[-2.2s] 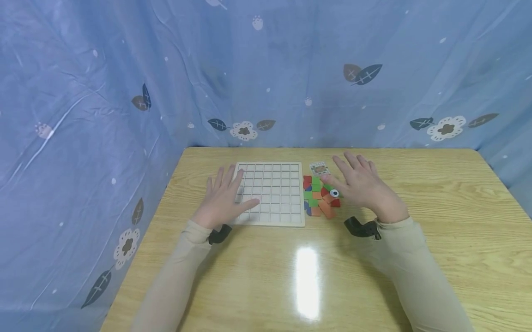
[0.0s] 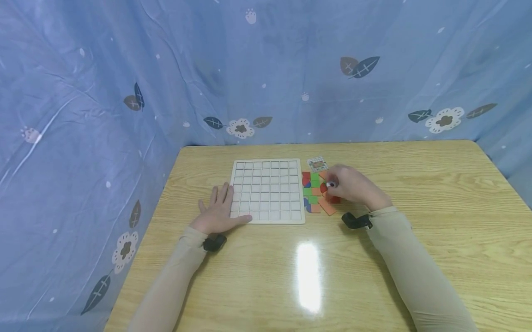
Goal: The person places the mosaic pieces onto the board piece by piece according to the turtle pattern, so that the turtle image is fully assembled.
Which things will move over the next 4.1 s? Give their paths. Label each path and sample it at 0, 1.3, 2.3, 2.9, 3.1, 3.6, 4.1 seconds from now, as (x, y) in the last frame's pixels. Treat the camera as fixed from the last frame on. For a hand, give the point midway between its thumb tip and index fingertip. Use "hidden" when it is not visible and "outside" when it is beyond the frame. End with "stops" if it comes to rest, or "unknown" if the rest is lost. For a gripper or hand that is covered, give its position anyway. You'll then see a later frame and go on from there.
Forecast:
white eye tile: (332, 184) (289, 187) (243, 170) (237, 172) stops
right hand: (331, 187) (288, 189) (242, 174) (236, 175) stops

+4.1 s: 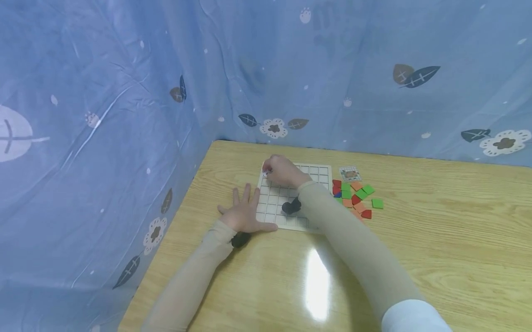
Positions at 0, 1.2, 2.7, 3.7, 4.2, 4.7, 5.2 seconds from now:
red quarter-circle tile: (337, 183) (337, 183) (339, 183) (342, 183) (340, 182) (324, 181) (296, 175)
right hand: (267, 174) (287, 185) (338, 186) (340, 188) (337, 187) (317, 185) (290, 179)

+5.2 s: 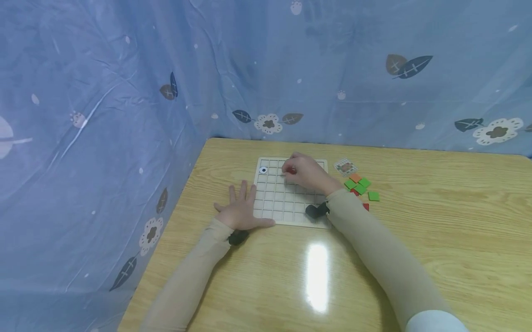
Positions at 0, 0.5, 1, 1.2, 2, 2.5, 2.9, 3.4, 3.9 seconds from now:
red quarter-circle tile: (292, 171) (277, 169) (274, 168) stops
right hand: (286, 174) (274, 173) (271, 172) (270, 171) (269, 173) (280, 175) (298, 180) (326, 185) (356, 192)

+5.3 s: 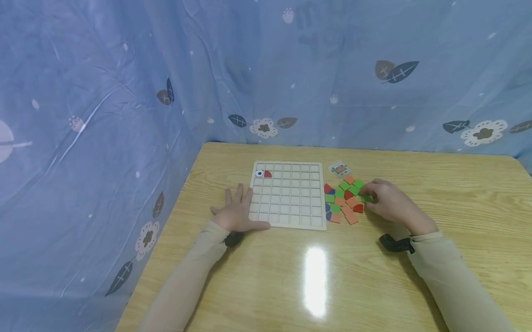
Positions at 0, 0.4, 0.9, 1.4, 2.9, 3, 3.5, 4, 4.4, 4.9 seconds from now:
green square tile: (367, 198) (367, 198) (362, 195) (333, 188) (259, 181) stops
right hand: (366, 201) (365, 204) (361, 200) (327, 192) (256, 184) (256, 184) (257, 185) (259, 185) (263, 184) (296, 188)

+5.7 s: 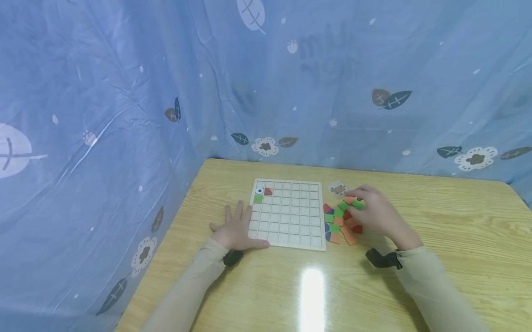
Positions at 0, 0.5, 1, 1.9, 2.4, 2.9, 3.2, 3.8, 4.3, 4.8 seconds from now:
green square tile: (358, 205) (358, 205) (358, 205) (361, 207) (367, 208) (366, 208) (361, 205) (336, 207) (297, 201) (272, 195)
right hand: (350, 203) (362, 205) (360, 209) (361, 211) (363, 212) (362, 211) (359, 208) (332, 210) (293, 204) (269, 199)

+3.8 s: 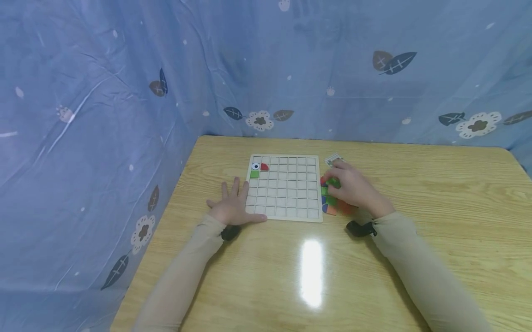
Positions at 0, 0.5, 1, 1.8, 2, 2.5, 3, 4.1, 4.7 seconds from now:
green square tile: (333, 183) (293, 178) (268, 174) (262, 174) stops
right hand: (330, 186) (290, 181) (266, 177) (260, 177) (260, 176) (262, 176) (265, 175) (307, 182) (341, 178)

